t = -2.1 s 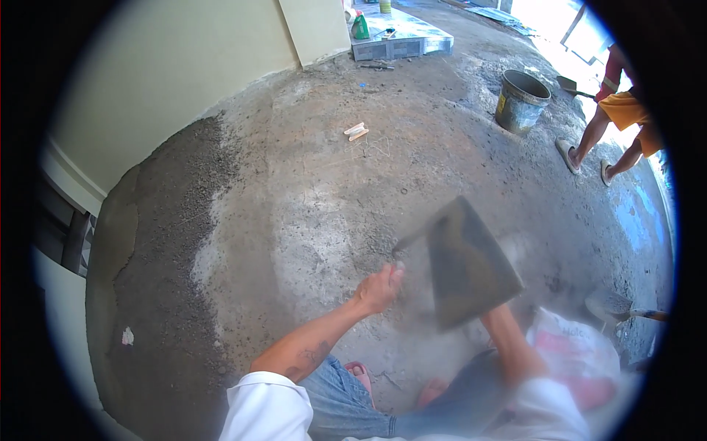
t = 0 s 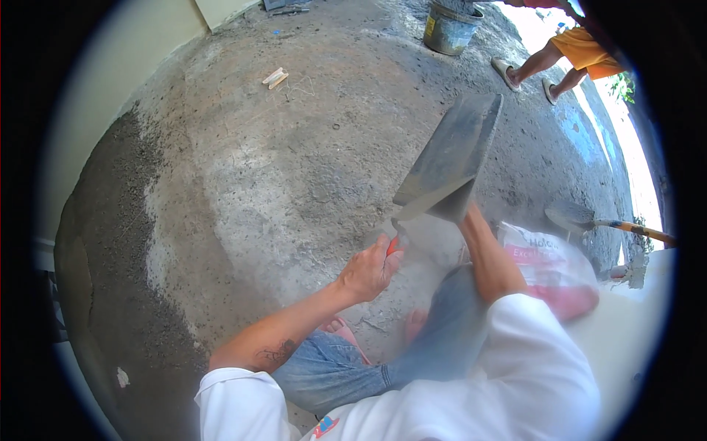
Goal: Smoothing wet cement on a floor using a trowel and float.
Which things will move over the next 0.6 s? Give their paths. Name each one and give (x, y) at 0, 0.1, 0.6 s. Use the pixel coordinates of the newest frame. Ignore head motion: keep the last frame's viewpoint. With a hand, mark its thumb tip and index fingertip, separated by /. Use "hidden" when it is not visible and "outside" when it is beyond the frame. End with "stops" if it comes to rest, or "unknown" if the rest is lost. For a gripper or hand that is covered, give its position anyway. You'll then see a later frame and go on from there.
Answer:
pointed trowel with orange handle: (398, 228) (385, 221) (371, 224)
rectangular float with wooden handle: hidden (447, 160) (413, 162)
left hand: (398, 253)/(388, 245) (386, 242)/(377, 239) (370, 243)/(356, 241)

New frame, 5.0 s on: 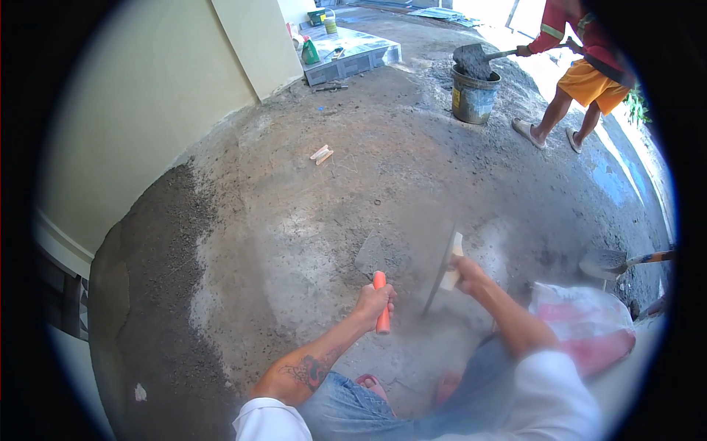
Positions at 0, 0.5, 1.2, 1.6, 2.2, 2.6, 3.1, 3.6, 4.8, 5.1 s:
rectangular float with wooden handle: (445, 267) (446, 266) (445, 267) (463, 248) (450, 257) stops
right hand: (450, 262)/(448, 258) (449, 262)/(447, 257) (453, 257)/(447, 255) (472, 236)/(457, 234) (451, 245)/(443, 247) (450, 247)/(442, 250) (451, 248)/(445, 251) stops

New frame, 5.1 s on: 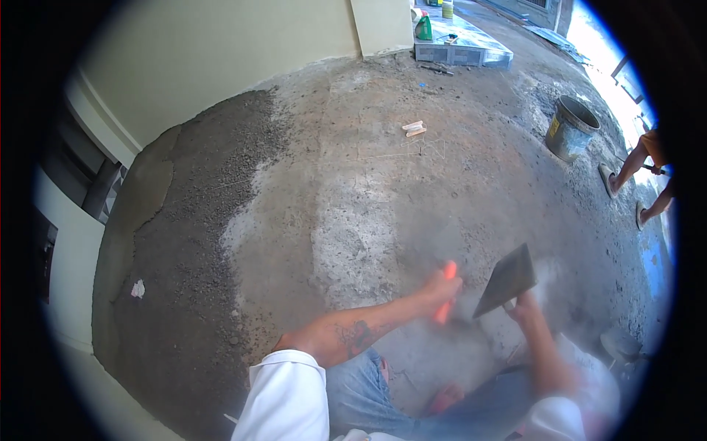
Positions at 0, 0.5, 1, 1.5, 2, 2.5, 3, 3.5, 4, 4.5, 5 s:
rectangular float with wooden handle: (507, 280) (506, 278) (504, 279) (501, 281) (493, 281) stops
right hand: (514, 271)/(506, 269) (516, 270)/(507, 272) (512, 277)/(507, 278) (507, 278)/(502, 276) (504, 277)/(498, 273) (506, 278)/(498, 275) (501, 276)/(495, 273) (503, 276)/(497, 275) (502, 280)/(497, 277) (501, 277)/(495, 276) (499, 275)/(492, 273)

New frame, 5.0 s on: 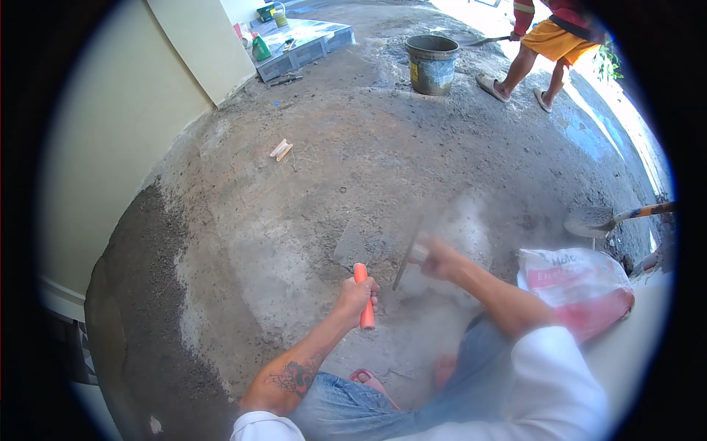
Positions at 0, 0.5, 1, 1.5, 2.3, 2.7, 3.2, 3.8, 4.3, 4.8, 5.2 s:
rectangular float with wooden handle: (411, 251) (414, 251) (427, 236) (430, 231) (430, 242) (422, 240) (409, 248) (431, 235) stops
left hand: (373, 285)/(372, 288) (375, 283)/(374, 287) (381, 272)/(382, 279) (373, 261)/(366, 253) (368, 266)/(362, 261) (368, 270)/(368, 273) (364, 274)/(365, 279) (374, 271)/(375, 279) stops
right hand: (416, 241)/(409, 243) (420, 242)/(414, 244) (432, 234)/(427, 241) (444, 226)/(437, 229) (435, 230)/(429, 229) (428, 234)/(426, 235) (421, 243)/(419, 241) (431, 220)/(442, 233) stops

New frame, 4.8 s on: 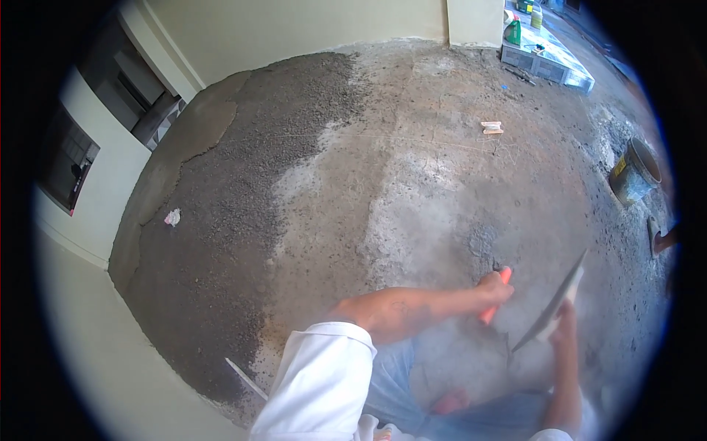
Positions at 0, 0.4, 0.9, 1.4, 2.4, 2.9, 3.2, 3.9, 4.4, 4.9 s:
rectangular float with wooden handle: (556, 302) (556, 303) (554, 301) (550, 307) (548, 297) (544, 293) (541, 293) (542, 292) (541, 290) (537, 289)
left hand: (508, 290)/(501, 295) (508, 286)/(502, 293) (510, 285)/(503, 292) (508, 285)/(501, 293) (499, 292)/(495, 294) (495, 294)/(492, 295) stops
right hand: (563, 295)/(561, 303) (564, 295)/(562, 303) (563, 294)/(560, 301) (557, 292)/(554, 297) (549, 293)/(546, 291) (545, 292)/(541, 291) (543, 290)/(541, 295) (543, 289)/(542, 295) (542, 288)/(540, 292) (539, 286)/(535, 286)

